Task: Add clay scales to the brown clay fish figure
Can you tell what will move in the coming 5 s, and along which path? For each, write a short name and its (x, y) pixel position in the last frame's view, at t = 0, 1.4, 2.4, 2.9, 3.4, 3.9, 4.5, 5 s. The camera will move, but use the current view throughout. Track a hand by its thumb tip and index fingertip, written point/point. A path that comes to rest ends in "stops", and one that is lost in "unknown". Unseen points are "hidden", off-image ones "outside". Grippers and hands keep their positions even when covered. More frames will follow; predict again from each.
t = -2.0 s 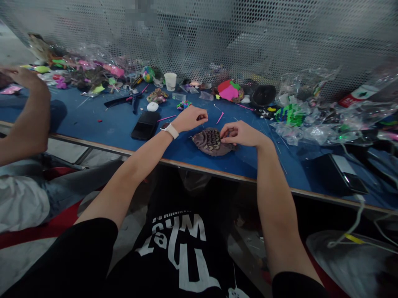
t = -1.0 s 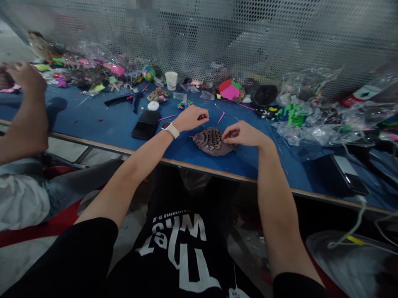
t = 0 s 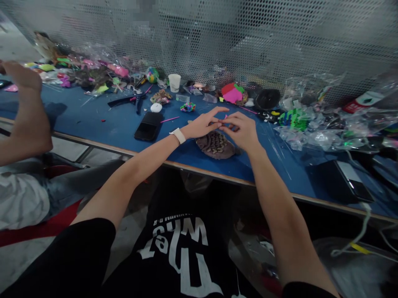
brown clay fish figure: (216, 146) (216, 146) (216, 146) (216, 146) (216, 146) (219, 144) (216, 125) (218, 126)
left hand: (220, 124)/(230, 112) (225, 123)/(222, 124) (220, 126)/(222, 130) (221, 122)/(223, 120) (221, 133)/(216, 132) (225, 139)/(223, 131) (216, 117)/(213, 116) (217, 116)/(213, 115)
right hand: (220, 126)/(217, 125) (223, 120)/(223, 127) (216, 130)/(221, 129) (218, 119)/(222, 124) (223, 119)/(223, 124) (227, 116)/(229, 118) (238, 111)/(244, 111) (232, 116)/(228, 118)

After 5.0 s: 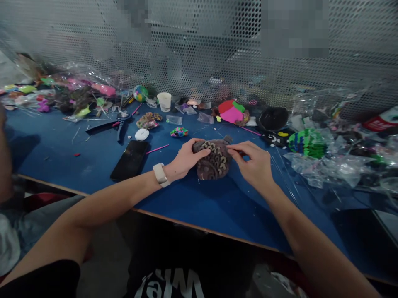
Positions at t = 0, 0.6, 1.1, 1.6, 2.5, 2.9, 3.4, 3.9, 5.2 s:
brown clay fish figure: (213, 160) (214, 174) (210, 180) stops
left hand: (211, 148)/(207, 143) (214, 162)/(212, 155) (214, 159)/(216, 154) (216, 160)/(217, 159) (215, 159)/(218, 160) (216, 160)/(218, 159) (216, 159)/(219, 157) (215, 158)/(217, 157) (208, 155)/(212, 156)
right hand: (229, 149)/(225, 150) (225, 152)/(225, 150) (215, 162)/(221, 158) (217, 160)/(219, 159) (214, 163)/(219, 159) (216, 160)/(220, 160) (216, 160)/(219, 157) (214, 162)/(219, 158) (221, 163)/(216, 164)

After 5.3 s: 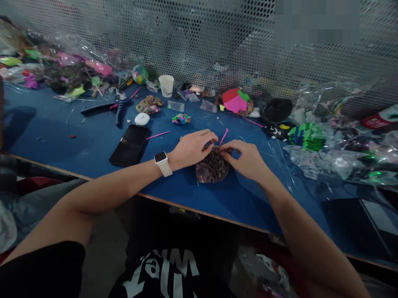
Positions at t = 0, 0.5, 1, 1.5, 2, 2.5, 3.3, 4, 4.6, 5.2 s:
small lump of tan-brown clay: (183, 139) (183, 139) (183, 139) (183, 139) (183, 139) (183, 139) (199, 142) (216, 145) (218, 143) hidden
left hand: (211, 143)/(215, 144) (211, 144)/(214, 145) (211, 144)/(214, 146) (211, 144)/(214, 145) (212, 146)/(215, 146) (211, 151)/(217, 157) unknown
right hand: (223, 153)/(217, 152) (225, 152)/(218, 151) (222, 153)/(218, 155) (222, 154)/(217, 156) (222, 154)/(218, 157) (225, 155)/(220, 157) (222, 151)/(217, 152) (222, 148)/(219, 141) (228, 143)/(224, 144) (233, 134)/(235, 138)

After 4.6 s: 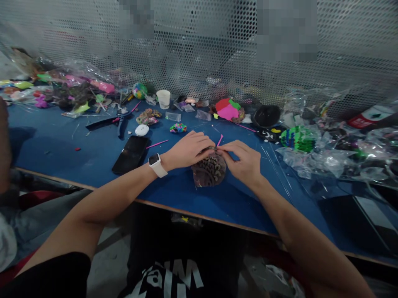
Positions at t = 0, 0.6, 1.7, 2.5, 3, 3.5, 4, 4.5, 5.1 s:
left hand: (212, 151)/(210, 151) (194, 148)/(191, 148) (209, 148)/(210, 150) (215, 158)/(222, 153) (216, 159)/(217, 153) (215, 155)/(216, 152) stops
right hand: (222, 148)/(218, 150) (226, 140)/(229, 143) (218, 149)/(217, 150) (215, 157)/(215, 155) (214, 154)/(214, 157) (215, 152)/(213, 158) (215, 155)/(215, 156) (215, 154)/(214, 155) (213, 157)/(216, 156)

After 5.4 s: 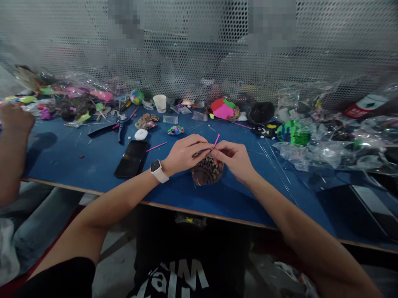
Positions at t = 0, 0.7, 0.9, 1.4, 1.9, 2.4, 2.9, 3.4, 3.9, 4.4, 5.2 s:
left hand: (208, 150)/(214, 147) (210, 151)/(213, 148) (210, 151)/(212, 148) (209, 151)/(212, 150) (209, 150)/(210, 149) (204, 146)/(209, 142) (203, 146)/(209, 136) (203, 147)/(209, 135) (203, 147)/(209, 137) stops
right hand: (208, 154)/(212, 155) (210, 154)/(209, 153) (213, 149)/(210, 153) (208, 156)/(212, 153) (209, 150)/(210, 151) (221, 149)/(220, 149) (218, 158)/(216, 158) (220, 159)/(216, 161) (218, 160)/(216, 162) (221, 160)/(215, 161) (221, 161)/(217, 163)

